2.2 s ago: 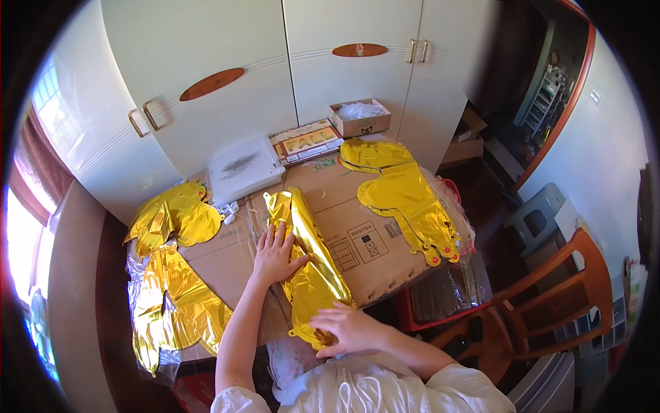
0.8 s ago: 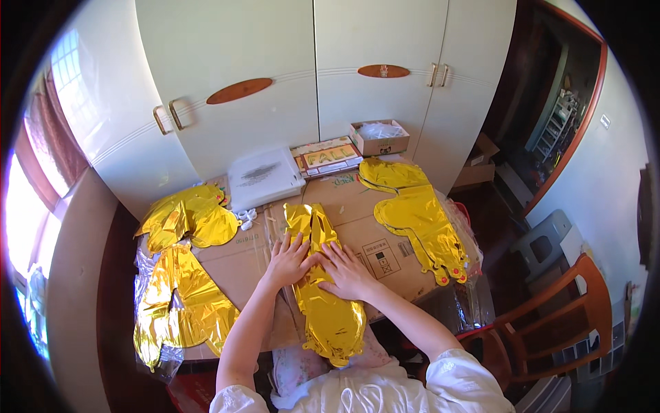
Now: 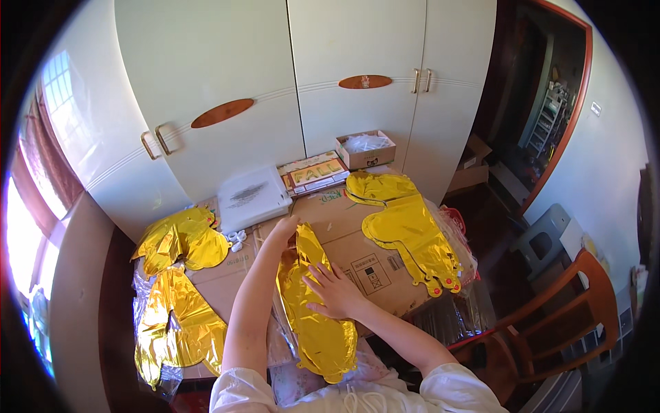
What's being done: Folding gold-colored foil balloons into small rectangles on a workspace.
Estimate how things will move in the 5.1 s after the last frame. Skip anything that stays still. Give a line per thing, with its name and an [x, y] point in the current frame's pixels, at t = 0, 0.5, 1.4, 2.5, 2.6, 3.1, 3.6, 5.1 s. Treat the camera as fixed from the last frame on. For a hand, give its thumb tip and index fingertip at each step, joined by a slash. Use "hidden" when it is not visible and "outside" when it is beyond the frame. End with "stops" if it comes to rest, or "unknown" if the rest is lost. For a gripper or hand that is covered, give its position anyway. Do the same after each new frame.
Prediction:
left hand: [301, 220]/[302, 225] [314, 224]/[308, 229] [327, 250]/[327, 232] [337, 257]/[323, 231] [334, 253]/[320, 229] [332, 246]/[313, 222] [326, 238]/[310, 218] [310, 347]/[315, 336]

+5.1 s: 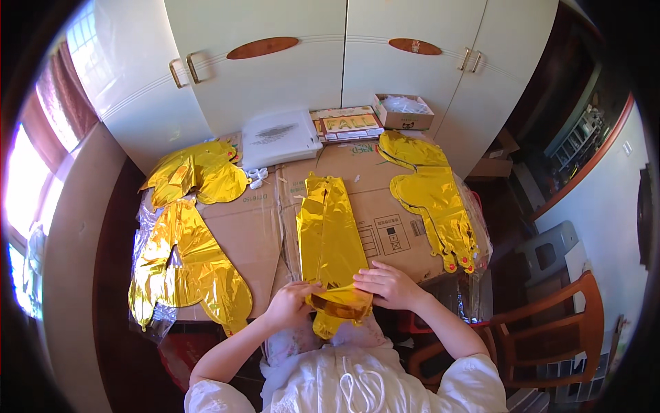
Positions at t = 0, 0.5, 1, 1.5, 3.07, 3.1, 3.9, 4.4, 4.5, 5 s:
gold foil balloon: [330, 253] [328, 239] [324, 230] stops
left hand: [314, 302]/[321, 290] [312, 264]/[311, 276] [313, 283]/[305, 279] [314, 269]/[306, 269] [358, 299]/[337, 259] [359, 300]/[337, 259] [359, 303]/[343, 260] [359, 302]/[343, 260] [358, 301]/[342, 260] [315, 284]/[304, 271]
right hand: [369, 298]/[356, 283] [363, 278]/[367, 272] [357, 261]/[366, 260] [354, 250]/[359, 242] [350, 252]/[349, 241] [350, 253]/[349, 241] [363, 258]/[366, 241] [363, 259]/[364, 246] stops

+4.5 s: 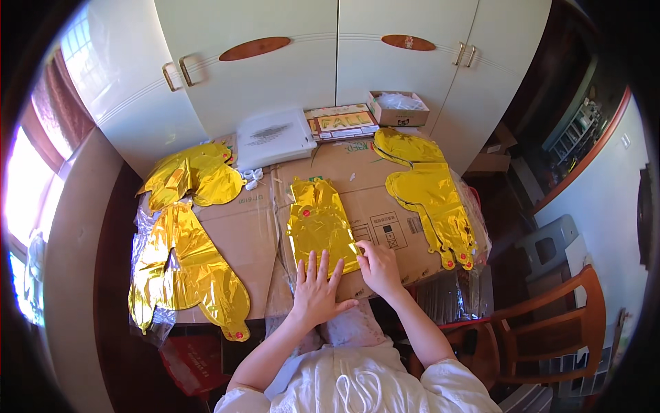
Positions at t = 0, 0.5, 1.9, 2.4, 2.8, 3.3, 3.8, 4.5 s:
left hand: [356, 301]/[339, 259] [312, 284]/[301, 272] [303, 272]/[298, 274] [302, 272]/[297, 273] [311, 278]/[308, 273] [369, 300]/[346, 257] [369, 300]/[351, 256] [367, 301]/[352, 258]
right hand: [360, 258]/[359, 245] [359, 256]/[357, 248] [360, 257]/[358, 253] [359, 257]/[356, 256] [357, 257]/[354, 256] [353, 258]/[352, 248] [341, 217]/[342, 208] [338, 212]/[339, 193]

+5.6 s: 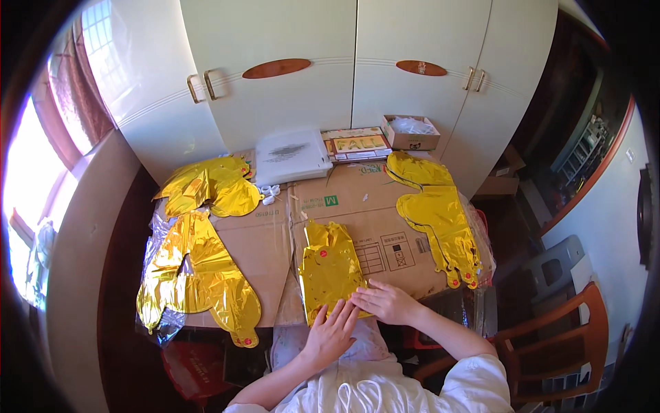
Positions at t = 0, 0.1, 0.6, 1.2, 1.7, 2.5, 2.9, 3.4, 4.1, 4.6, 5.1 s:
gold foil balloon: [330, 271] [332, 276] [333, 278] [331, 271] [328, 270] [327, 269] [329, 270] [339, 278] [349, 235] [355, 236] [360, 238]
left hand: [353, 341]/[354, 306] [331, 346]/[340, 313] [319, 309]/[321, 299] [313, 279]/[314, 283] [302, 274]/[292, 261] [355, 314]/[335, 278] [337, 307]/[307, 273] [326, 321]/[332, 311] [321, 256]/[326, 241] [323, 234]/[327, 218] [333, 250]/[335, 234]
right hand: [369, 314]/[356, 298] [371, 314]/[357, 306] [362, 300]/[360, 291] [356, 278]/[360, 277] [354, 272]/[360, 265] [355, 270]/[359, 264] [358, 271]/[361, 266] [388, 273]/[381, 267] [384, 256]/[379, 248] [349, 265]/[359, 231] [353, 273]/[354, 242]

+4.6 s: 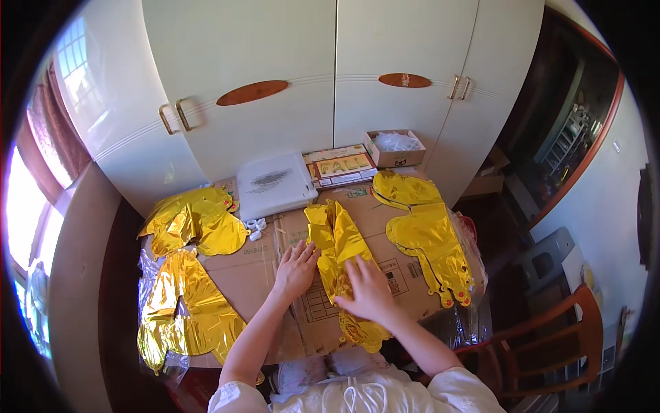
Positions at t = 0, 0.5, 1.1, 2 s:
gold foil balloon: [346, 266] [352, 267] [371, 259] [357, 267]
left hand: [314, 266]/[317, 249] [326, 282]/[327, 265] [314, 279]/[318, 263] [310, 294]/[312, 290]
right hand: [343, 296]/[350, 262] [348, 302]/[346, 272] [418, 269]/[416, 254] [408, 281]/[412, 260]

